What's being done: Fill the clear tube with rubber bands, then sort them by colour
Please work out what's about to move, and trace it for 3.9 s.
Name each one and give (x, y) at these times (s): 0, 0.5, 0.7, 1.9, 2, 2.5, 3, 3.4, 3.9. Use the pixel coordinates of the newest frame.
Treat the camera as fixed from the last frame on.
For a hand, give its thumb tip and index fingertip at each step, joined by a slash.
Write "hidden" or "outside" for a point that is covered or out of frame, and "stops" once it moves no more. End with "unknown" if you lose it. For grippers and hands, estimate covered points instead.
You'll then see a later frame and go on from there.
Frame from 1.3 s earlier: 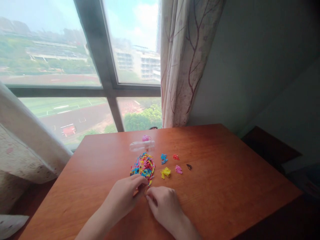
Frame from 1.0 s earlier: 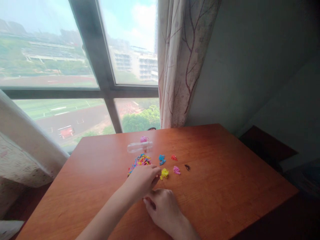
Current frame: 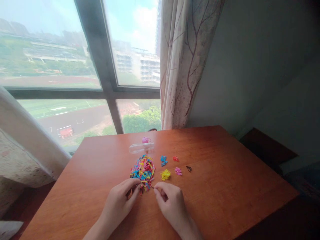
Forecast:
black rubber band: (153, 187) (188, 169) (189, 169) hidden hidden hidden hidden hidden hidden
left hand: (138, 187)/(141, 187) (137, 189)/(141, 189) (137, 188)/(140, 189) (130, 192)/(133, 195) (132, 193)/(134, 197) (139, 194)/(143, 194) (138, 196)/(141, 200) (138, 199)/(143, 201) (139, 198)/(144, 200)
right hand: (157, 191)/(154, 193) (191, 170)/(190, 171) (192, 170)/(191, 172) (158, 187)/(154, 189) (154, 190)/(151, 192) (153, 194)/(150, 197) (150, 199)/(146, 198) stops

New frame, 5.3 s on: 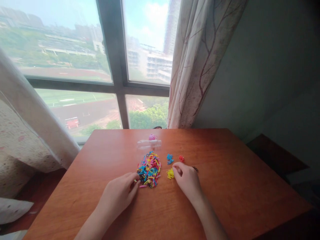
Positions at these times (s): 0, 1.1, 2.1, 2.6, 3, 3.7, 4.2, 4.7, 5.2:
pink rubber band: hidden hidden hidden hidden hidden hidden hidden (159, 172) (184, 167)
left hand: (137, 183)/(139, 187) (137, 187)/(140, 190) (140, 184)/(142, 187) (144, 182)/(145, 183) (147, 186)/(148, 189) (143, 184)/(143, 187) (144, 184)/(144, 187) (159, 172)/(161, 175) (182, 169)/(182, 169)
right hand: (176, 168)/(173, 170) (158, 187)/(157, 189) (158, 183)/(156, 185) (158, 183)/(156, 185) (155, 185)/(154, 189) (156, 185)/(154, 186) (158, 183)/(155, 184) (158, 191)/(154, 193) (161, 193)/(156, 193)

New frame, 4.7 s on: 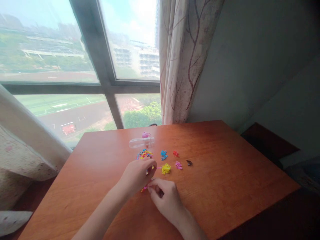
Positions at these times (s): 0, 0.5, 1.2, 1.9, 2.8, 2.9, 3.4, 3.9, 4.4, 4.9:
pink rubber band: (151, 169) (178, 162) hidden hidden hidden hidden hidden hidden hidden hidden
pink rubber band: (146, 188) (149, 187) (151, 183) (179, 164) hidden hidden hidden hidden hidden hidden
black rubber band: hidden hidden hidden hidden hidden hidden hidden (146, 182) (147, 181) (167, 169)
left hand: (152, 170)/(154, 172) (175, 164)/(175, 164) (143, 177)/(143, 181) (138, 178)/(141, 181) (139, 182)/(142, 183) (139, 185)/(144, 185) (140, 186)/(144, 185) (140, 184)/(144, 184) (140, 185)/(145, 183) (140, 185)/(143, 186)
right hand: (151, 189)/(148, 191) (155, 190)/(150, 191) (156, 183)/(154, 185) (180, 163)/(180, 165) (156, 179)/(152, 178) (154, 181)/(150, 180) (151, 185)/(147, 181) (150, 186)/(147, 184) (151, 184)/(148, 183) (169, 172)/(167, 172)

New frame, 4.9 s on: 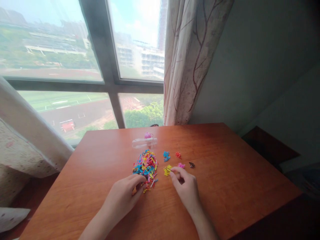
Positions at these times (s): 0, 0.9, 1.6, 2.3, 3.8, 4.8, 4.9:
black rubber band: (170, 171) (187, 166) hidden hidden hidden hidden hidden
red rubber band: hidden hidden (151, 178) (179, 154) hidden hidden hidden
pink rubber band: hidden hidden (153, 183) (153, 183) (152, 183) (182, 168) (181, 168)
left hand: (142, 185)/(146, 186) (141, 186)/(146, 187) (149, 181)/(149, 183) (177, 154)/(177, 153) (140, 176)/(142, 177) stops
right hand: (173, 173)/(170, 173) (188, 168)/(186, 168) (157, 188)/(152, 188) (156, 189)/(151, 188) (157, 187)/(154, 189) (185, 171)/(184, 174) (184, 171)/(183, 174)

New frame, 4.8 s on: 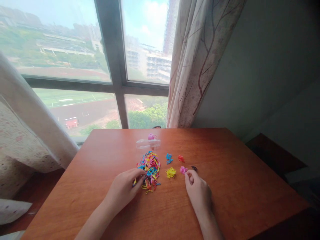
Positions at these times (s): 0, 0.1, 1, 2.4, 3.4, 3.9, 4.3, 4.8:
red rubber band: hidden hidden hidden hidden (171, 160) (183, 156) hidden hidden
left hand: (143, 177)/(146, 179) (143, 177)/(145, 178) (139, 176)/(142, 176) (143, 189)/(148, 189) (171, 161)/(173, 163) (183, 155)/(183, 150) (152, 160)/(153, 161) (139, 173)/(141, 175)
right hand: (188, 174)/(186, 177) (187, 174)/(185, 177) (163, 179)/(161, 181) (163, 189)/(159, 191) (163, 190)/(159, 193) (164, 190)/(160, 192) (163, 188)/(159, 189) (161, 185)/(158, 183)

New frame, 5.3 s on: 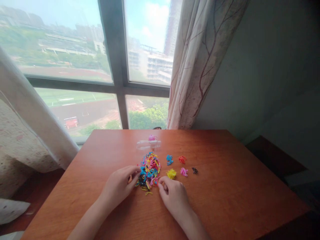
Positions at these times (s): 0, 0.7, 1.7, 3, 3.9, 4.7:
blue rubber band: (159, 183) (171, 159) hidden hidden hidden hidden
red rubber band: hidden hidden (159, 180) (183, 159) hidden hidden
yellow rubber band: (149, 193) (149, 193) (149, 193) (149, 193) (149, 193) (164, 180)
left hand: (139, 175)/(141, 176) (139, 175)/(141, 178) (140, 178)/(143, 179) (141, 180)/(145, 181) (140, 195)/(143, 199) (157, 179)/(159, 183)
right hand: (162, 185)/(159, 187) (174, 160)/(172, 163) (162, 183)/(158, 184) (186, 160)/(185, 160) (163, 190)/(160, 193) (164, 197)/(160, 200)

